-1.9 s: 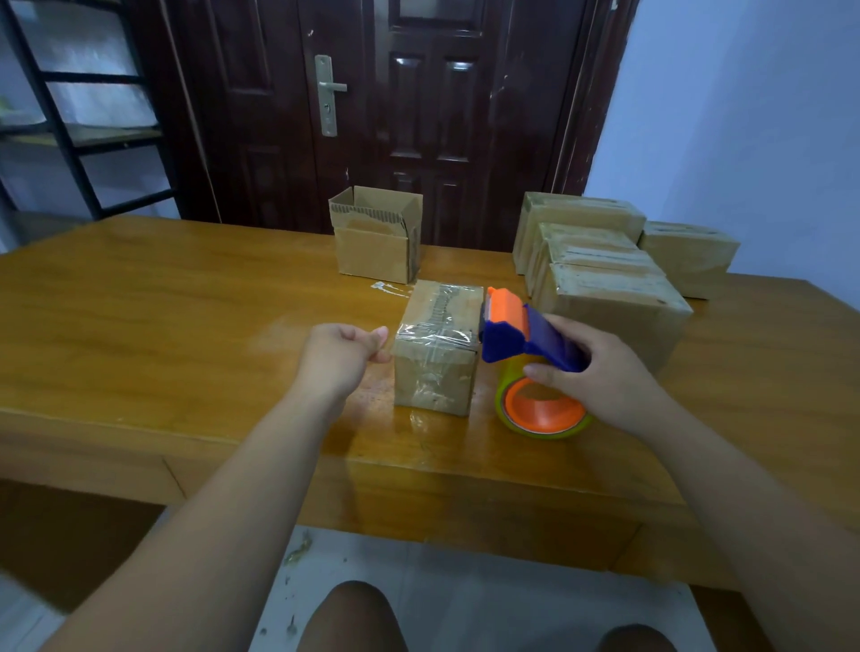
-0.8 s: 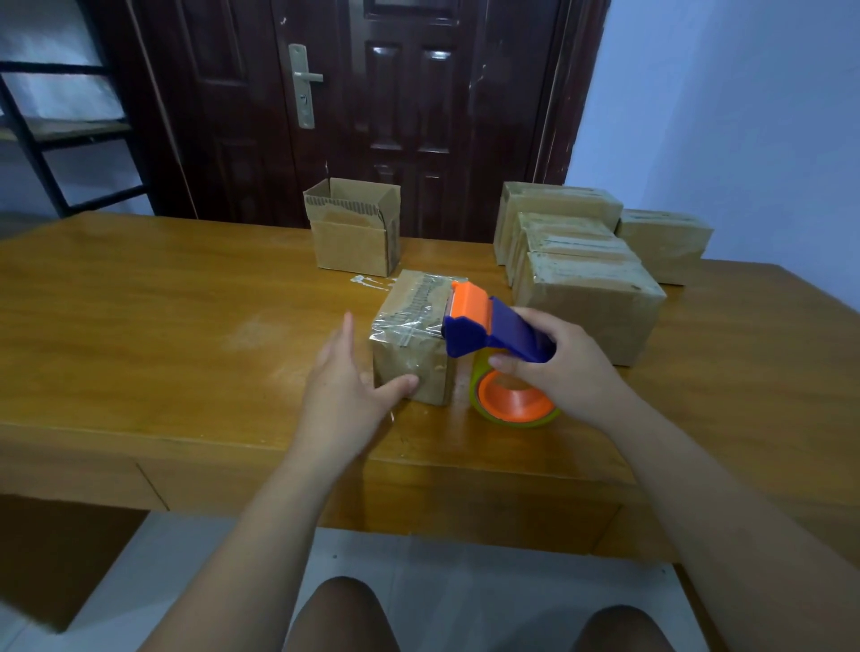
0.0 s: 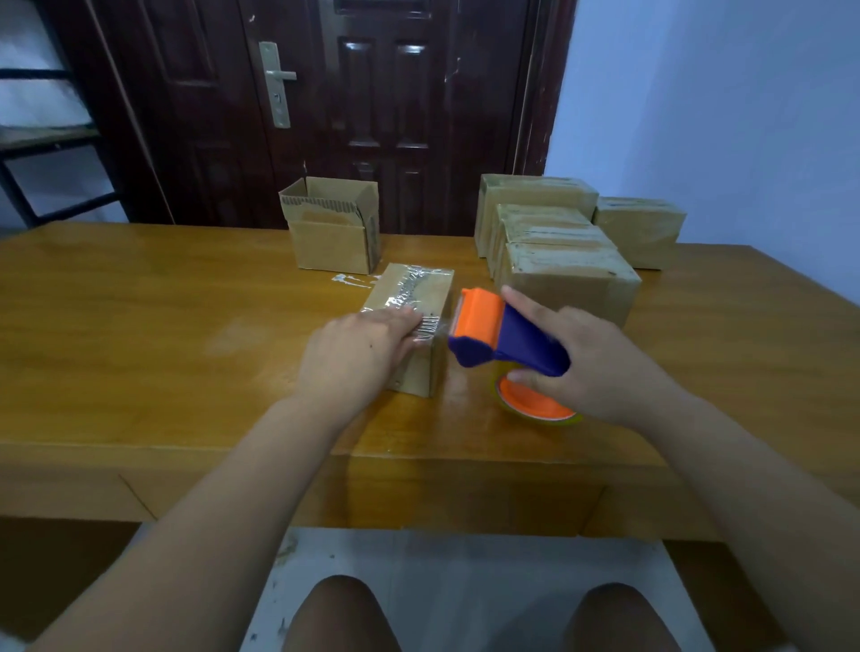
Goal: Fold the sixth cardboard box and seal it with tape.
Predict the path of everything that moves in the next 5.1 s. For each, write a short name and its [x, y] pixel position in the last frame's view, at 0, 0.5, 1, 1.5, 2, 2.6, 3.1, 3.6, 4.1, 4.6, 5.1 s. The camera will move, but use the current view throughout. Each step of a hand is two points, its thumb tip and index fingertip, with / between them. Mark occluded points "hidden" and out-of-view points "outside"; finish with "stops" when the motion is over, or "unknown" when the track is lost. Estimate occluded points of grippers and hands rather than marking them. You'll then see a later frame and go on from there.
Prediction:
small taped cardboard box: [407, 327] [412, 327] [412, 323] [412, 322] [414, 324] [405, 323] [389, 329] [388, 330] [395, 333] stops
blue and orange tape dispenser: [517, 352] [538, 368] [530, 350] [546, 415] [563, 392] [569, 399] stops
left hand: [425, 326]/[420, 305] [424, 327]/[423, 303] [457, 375]/[451, 305] [460, 389]/[458, 296] [430, 353]/[437, 274] [421, 326]/[421, 287] [333, 331]/[342, 305] [358, 343]/[347, 291] [354, 343]/[367, 317] [365, 344]/[370, 319] [373, 345]/[371, 320]
right hand: [503, 378]/[501, 281] [520, 379]/[513, 291] [486, 350]/[462, 295] [518, 398]/[520, 406] [547, 368]/[550, 382] [459, 305]/[422, 285] [431, 340]/[406, 309] [434, 341]/[426, 301] [444, 338]/[433, 305] [434, 341]/[431, 307] [425, 344]/[430, 308]

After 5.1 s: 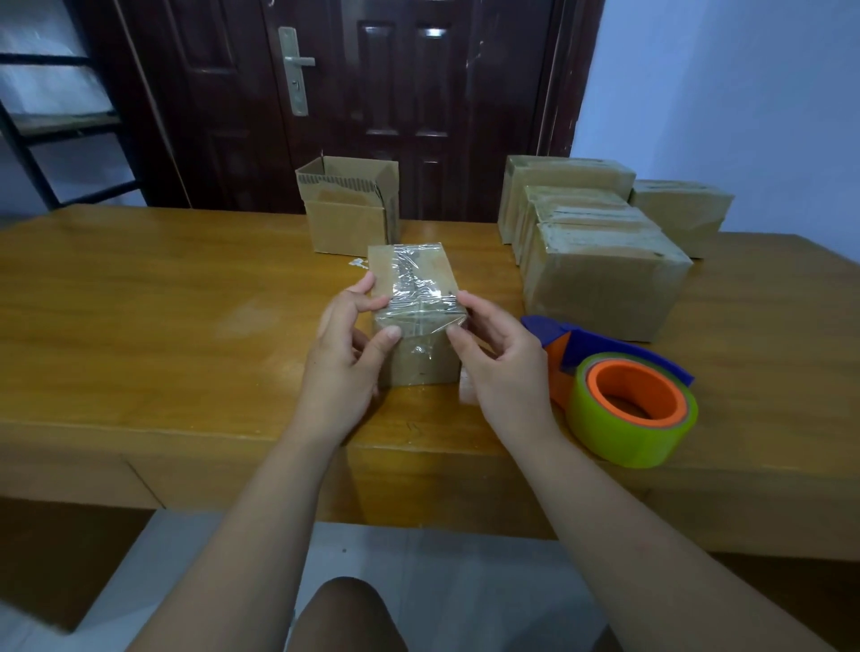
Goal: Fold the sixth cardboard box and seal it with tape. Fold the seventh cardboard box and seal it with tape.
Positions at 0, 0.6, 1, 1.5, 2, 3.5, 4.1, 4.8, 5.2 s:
small taped cardboard box: [417, 316] [419, 318] [419, 318] [417, 317] [376, 317] [785, 194] [709, 225] [648, 251] [655, 249]
left hand: [394, 328]/[392, 300] [407, 299]/[392, 301] [413, 315]/[390, 299] [419, 317]/[390, 298] [438, 332]/[416, 336] [824, 144]/[790, 120] [723, 169]/[720, 174] [685, 219]/[669, 212] [685, 212]/[667, 204]
right hand: [451, 328]/[457, 289] [457, 304]/[450, 303] [447, 317]/[453, 301] [455, 310]/[451, 299] [453, 309]/[447, 279] outside [828, 181]/[819, 197] [705, 252]/[726, 243] [708, 255]/[710, 243]

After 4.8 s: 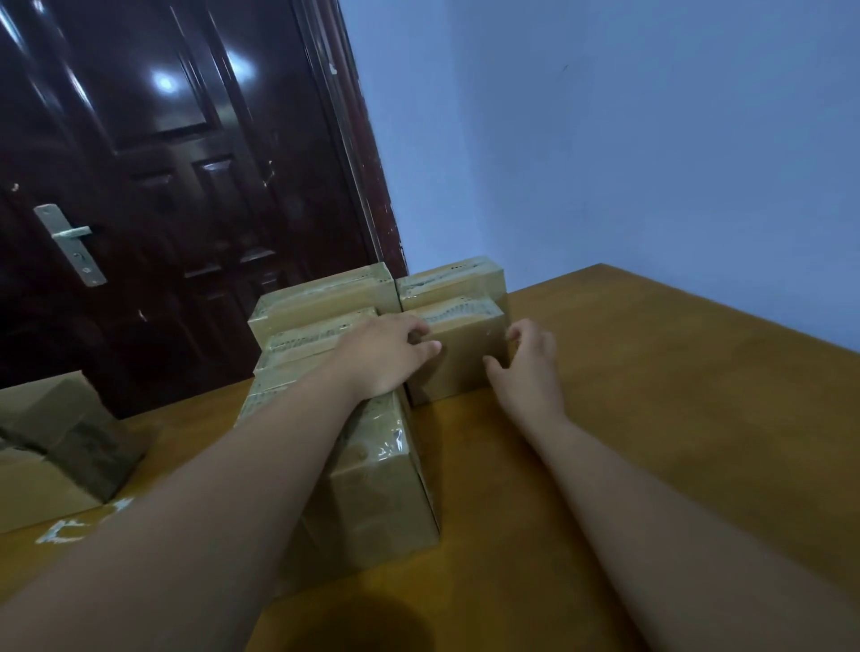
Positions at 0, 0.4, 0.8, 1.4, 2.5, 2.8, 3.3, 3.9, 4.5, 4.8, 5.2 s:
small taped cardboard box: [454, 347] [457, 346] [478, 328] stops
small cardboard box with torn flap: [60, 450] [60, 450] [60, 450] [65, 447] [95, 476] [69, 593] outside outside outside outside [119, 635]
left hand: [437, 334]/[428, 322] [432, 328]/[422, 316] [247, 334]/[251, 320] outside outside outside outside outside outside outside outside
right hand: [487, 353]/[503, 335] [490, 358]/[488, 341] [304, 304]/[283, 301] [7, 499]/outside [33, 560]/[86, 516] outside outside outside outside outside outside

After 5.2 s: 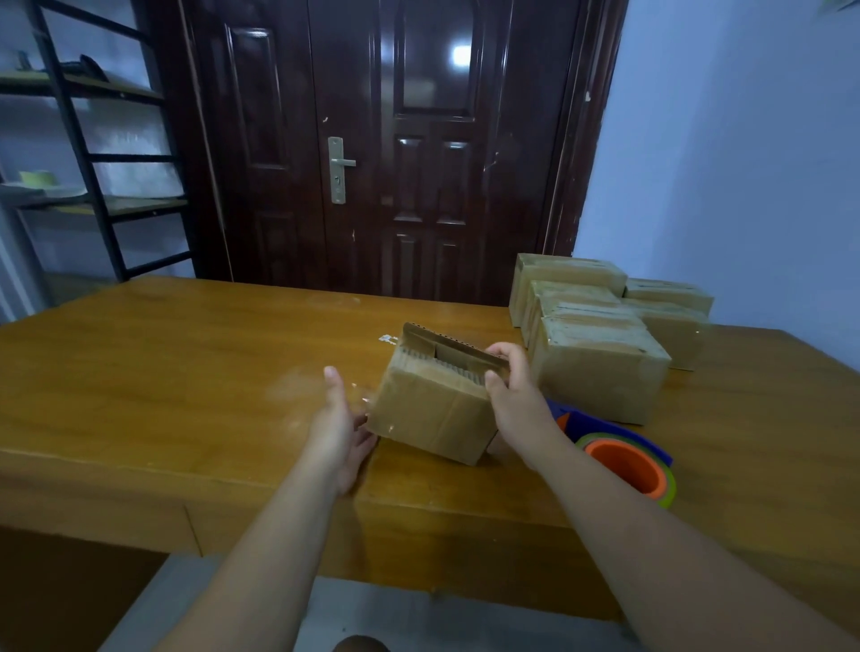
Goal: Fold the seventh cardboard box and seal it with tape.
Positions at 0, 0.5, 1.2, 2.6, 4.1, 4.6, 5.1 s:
blue and orange tape dispenser: [617, 454] [617, 454] [617, 454] [618, 364] [510, 345] [500, 350] [501, 338]
small cardboard box with torn flap: [437, 398] [429, 405] [439, 411] [502, 430] stops
left hand: [333, 367]/[359, 396] [375, 377]/[395, 386] [460, 365]/[434, 339] [511, 382]/[494, 377] [470, 355]/[477, 357] [439, 364]/[449, 359] [429, 370]/[438, 368]
right hand: [490, 366]/[482, 344] [468, 366]/[447, 365] [467, 369]/[451, 363] [593, 373]/[570, 373] [521, 343]/[492, 291] [505, 350]/[476, 296] [489, 318]/[488, 281]

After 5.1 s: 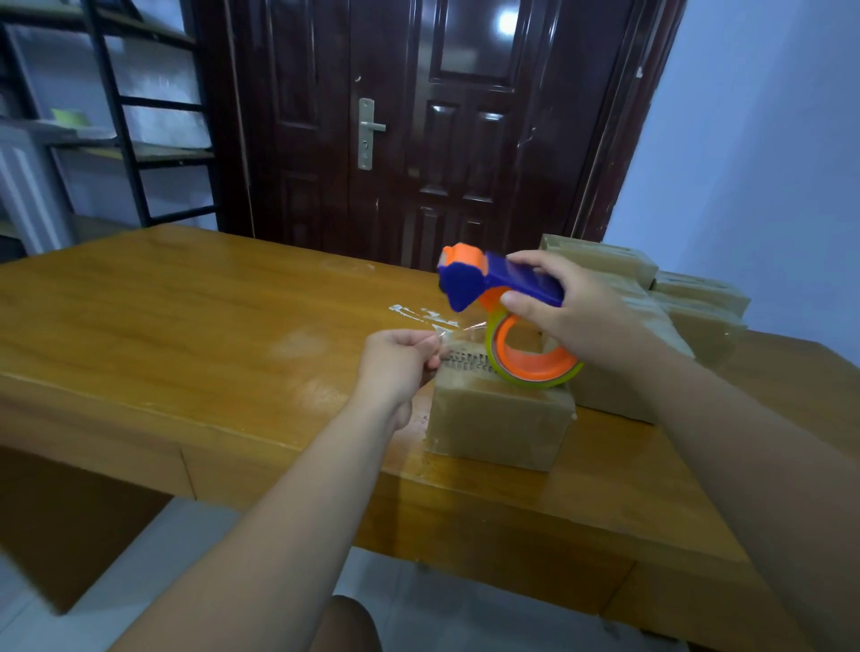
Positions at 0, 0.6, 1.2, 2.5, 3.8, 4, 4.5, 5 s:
blue and orange tape dispenser: [512, 312] [517, 310] [502, 317] [516, 307] [588, 326] [599, 336] [639, 378] [634, 404]
small cardboard box with torn flap: [500, 407] [500, 407] [500, 407] [505, 413] [517, 412] stops
left hand: [434, 341]/[444, 340] [425, 339]/[418, 328] [434, 343]/[425, 330] [489, 357]/[459, 293] [513, 369]/[500, 320] [515, 368]/[504, 322] [512, 370]/[504, 328] [512, 370]/[508, 330]
right hand: [502, 291]/[506, 253] [523, 281]/[520, 244] [505, 293]/[508, 246] [518, 286]/[524, 248] [575, 319]/[568, 255] [585, 324]/[576, 260] [628, 364]/[613, 305] [622, 395]/[616, 330]

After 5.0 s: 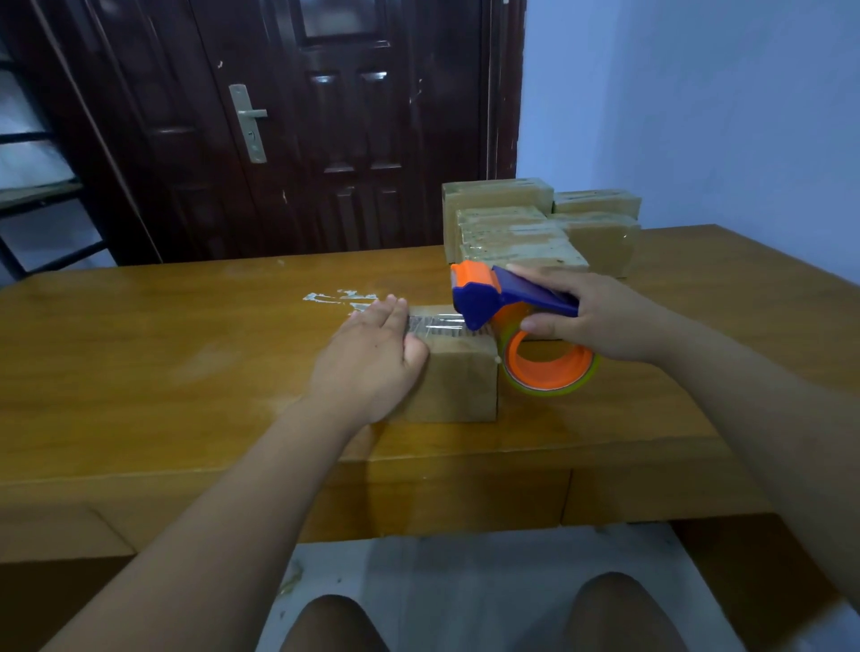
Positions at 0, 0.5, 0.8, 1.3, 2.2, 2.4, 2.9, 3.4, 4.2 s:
blue and orange tape dispenser: [527, 325] [472, 336] [477, 325] [536, 341] [524, 370] [525, 370] [528, 351] [559, 420] [572, 373]
small cardboard box with torn flap: [435, 366] [374, 367] [365, 367] [369, 368] [363, 364] stops
left hand: [412, 326]/[404, 287] [455, 338]/[414, 316] [432, 336]/[390, 340] [441, 349]/[400, 318] [475, 399]/[443, 338] [472, 396]/[440, 337] [446, 393]/[439, 351] [467, 424]/[453, 366] [454, 378]/[445, 338]
right hand: [517, 319]/[502, 258] [462, 332]/[467, 268] [473, 325]/[474, 258] [533, 351]/[516, 273] [486, 361]/[461, 308] [483, 359]/[459, 309] [484, 351]/[464, 329] [533, 406]/[543, 414] [566, 349]/[548, 381]

